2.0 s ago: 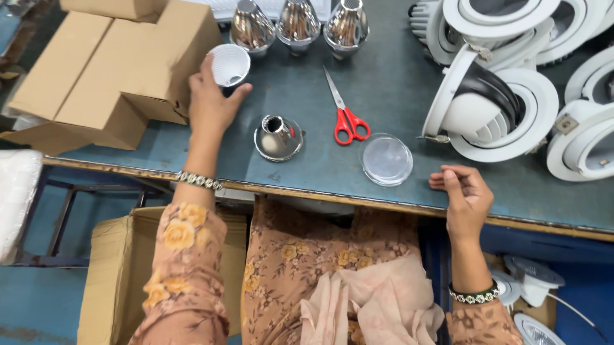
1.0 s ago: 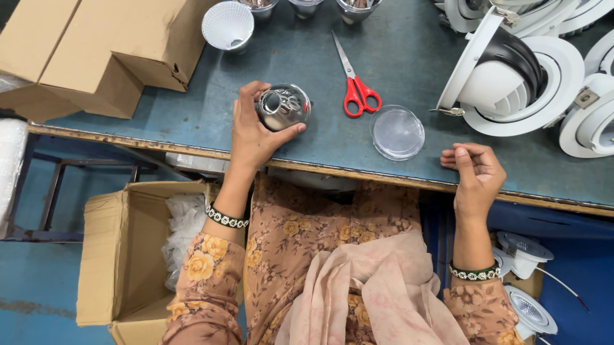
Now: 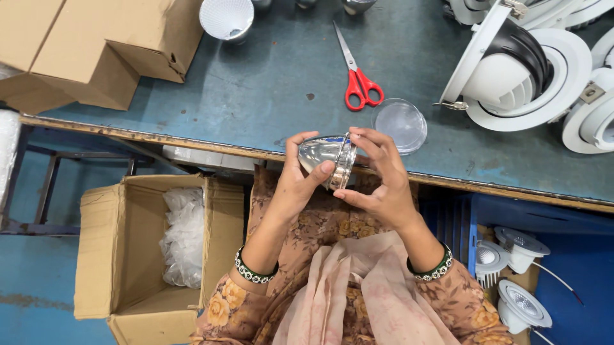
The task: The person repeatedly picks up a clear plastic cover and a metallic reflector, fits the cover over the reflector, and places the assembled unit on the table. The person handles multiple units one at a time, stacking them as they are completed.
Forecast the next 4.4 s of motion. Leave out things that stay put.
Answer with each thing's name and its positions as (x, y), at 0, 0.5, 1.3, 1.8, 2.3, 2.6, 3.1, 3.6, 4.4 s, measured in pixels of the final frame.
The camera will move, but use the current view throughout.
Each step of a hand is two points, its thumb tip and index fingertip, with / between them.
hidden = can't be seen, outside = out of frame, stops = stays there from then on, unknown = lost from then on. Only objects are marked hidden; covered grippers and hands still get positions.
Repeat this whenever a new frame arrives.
metallic reflector cup: (323, 158) (319, 161) (253, 159) (270, 152) (251, 154) (259, 157) (322, 197) (338, 205) (348, 217)
metallic reflector cup: hidden (350, 167) (331, 54) stops
metallic reflector cup: hidden hidden (269, 155) (290, 149) (330, 117) stops
clear round plastic cover: (400, 126) (400, 126) (400, 126) (400, 126) (400, 126) (400, 126) (400, 126) (405, 128) (371, 215)
left hand: (330, 163)/(315, 134) (334, 178)/(310, 136) (238, 165)/(252, 138) (256, 160)/(276, 134) (227, 164)/(247, 138) (239, 170)/(247, 145) (300, 202)/(311, 173) (320, 211)/(329, 186) (353, 243)/(342, 194)
right hand: (334, 194)/(353, 137) (336, 201)/(354, 141) (315, 80)/(327, 30) (285, 191)/(273, 126) (322, 151)/(320, 105) (347, 135)/(359, 90) (405, 159)/(425, 124) (386, 143)/(409, 99) (368, 255)/(379, 199)

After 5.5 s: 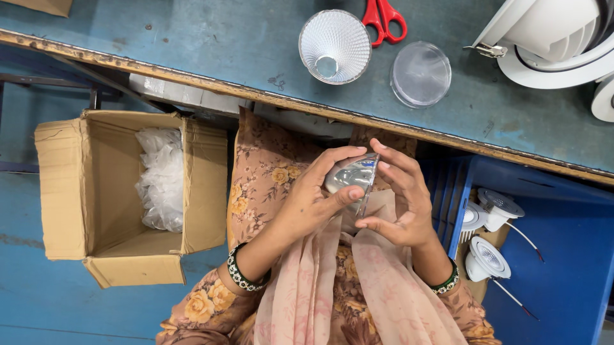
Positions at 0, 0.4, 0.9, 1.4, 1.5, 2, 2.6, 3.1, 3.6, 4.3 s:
metallic reflector cup: (351, 178) (351, 177) (353, 175) (366, 180) (366, 180) (361, 171) (368, 182) (357, 181) (385, 179) outside
clear round plastic cover: (368, 185) (368, 185) (365, 182) (388, 193) (390, 192) (386, 171) (392, 187) (378, 193) (406, 192) hidden
left hand: (362, 192)/(360, 150) (360, 189)/(358, 150) (356, 188)/(352, 147) (364, 205)/(354, 165) (364, 205)/(352, 167) (356, 187)/(339, 149) (373, 202)/(363, 151) (372, 206)/(356, 153) (377, 206)/(368, 144) outside
right hand: (355, 225)/(381, 163) (350, 221)/(379, 162) (345, 203)/(359, 166) (374, 193)/(383, 168) (374, 193)/(381, 169) (370, 188)/(388, 154) (362, 190)/(378, 166) (365, 195)/(371, 180) (395, 182)/(398, 164) (477, 103)/(486, 96)

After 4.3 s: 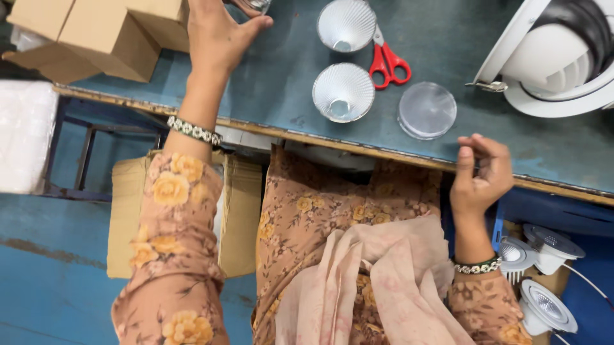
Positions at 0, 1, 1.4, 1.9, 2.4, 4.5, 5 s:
metallic reflector cup: (343, 92) (343, 92) (343, 92) (339, 87) (306, 108) hidden hidden
clear round plastic cover: (427, 109) (427, 109) (427, 109) (427, 109) (417, 107) (439, 111) (473, 106)
left hand: (266, 19)/(243, 7) (263, 8)/(242, 5) (302, 79)/(246, 3) (354, 123)/(316, 61) (326, 145)/(288, 87) unknown
right hand: (469, 144)/(478, 137) (464, 147)/(473, 141) (466, 147)/(475, 140) (461, 145)/(470, 137) (413, 135)/(440, 105) (417, 126)/(453, 87) (465, 135)/(474, 92)

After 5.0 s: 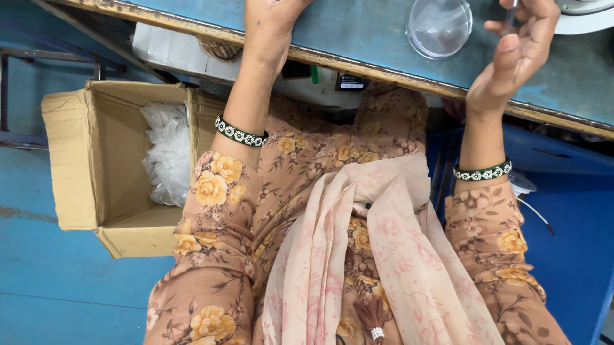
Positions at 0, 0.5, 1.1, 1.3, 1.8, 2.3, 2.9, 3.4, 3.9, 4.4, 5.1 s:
metallic reflector cup: hidden (286, 2) (292, 148) (303, 130) (336, 134) (324, 132) (323, 144) (344, 141) (361, 157) stops
clear round plastic cover: hidden hidden (436, 127) (424, 132) (423, 136) (375, 148) (360, 179) (385, 161) (384, 156) (371, 156) (369, 158)
clear round plastic cover: (510, 17) (519, 62) hidden hidden hidden hidden hidden hidden hidden hidden hidden
right hand: (510, 44)/outside (591, 80)/(547, 27) (485, 130)/(431, 102) (470, 130)/(416, 104) (470, 142)/(431, 98) (406, 158)/(385, 127) (365, 199)/(354, 141) (397, 177)/(386, 120) (376, 182)/(391, 123) (363, 192)/(374, 132) (361, 194)/(373, 131)

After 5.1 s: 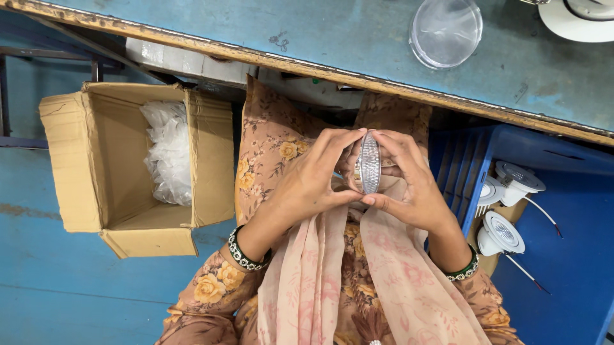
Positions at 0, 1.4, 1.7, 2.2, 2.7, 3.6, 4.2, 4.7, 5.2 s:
metallic reflector cup: (364, 164) (379, 163) (380, 169) (369, 149) (365, 171) (358, 149) (353, 142) (375, 153) (370, 150)
clear round plastic cover: (370, 164) (386, 173) (387, 178) (369, 149) (368, 177) (358, 149) (353, 142) (375, 153) (370, 138)
left hand: (362, 197)/(361, 130) (370, 189)/(373, 145) (373, 192)/(372, 150) (365, 172)/(345, 119) (373, 189)/(352, 138) (364, 165)/(350, 134) (354, 150)/(357, 138) (358, 172)/(357, 150) (326, 137)/(364, 165)
right hand: (362, 201)/(375, 133) (386, 174)/(387, 154) (392, 178)/(390, 164) (388, 151)/(391, 134) (367, 175)/(372, 158) (374, 163)/(381, 136) (367, 162)/(374, 124) (395, 131)/(372, 125) (352, 187)/(373, 129)

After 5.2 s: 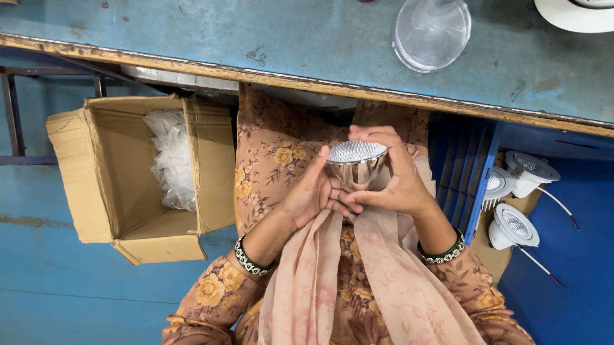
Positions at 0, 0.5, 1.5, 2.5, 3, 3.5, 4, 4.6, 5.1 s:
metallic reflector cup: (357, 163) (368, 171) (356, 179) outside outside stops
clear round plastic cover: (357, 151) (368, 155) (355, 168) outside outside stops
left hand: (318, 147)/(360, 172) (362, 205)/(352, 145) (344, 195)/(350, 149) outside outside (277, 3)/outside (278, 6)/outside (272, 8)/outside (270, 9)/outside
right hand: (345, 197)/(363, 139) (362, 199)/(382, 150) (335, 217)/(367, 163) (444, 57)/(484, 34) (412, 59)/(470, 3) (404, 56)/outside (391, 73)/outside (403, 60)/outside (406, 61)/outside

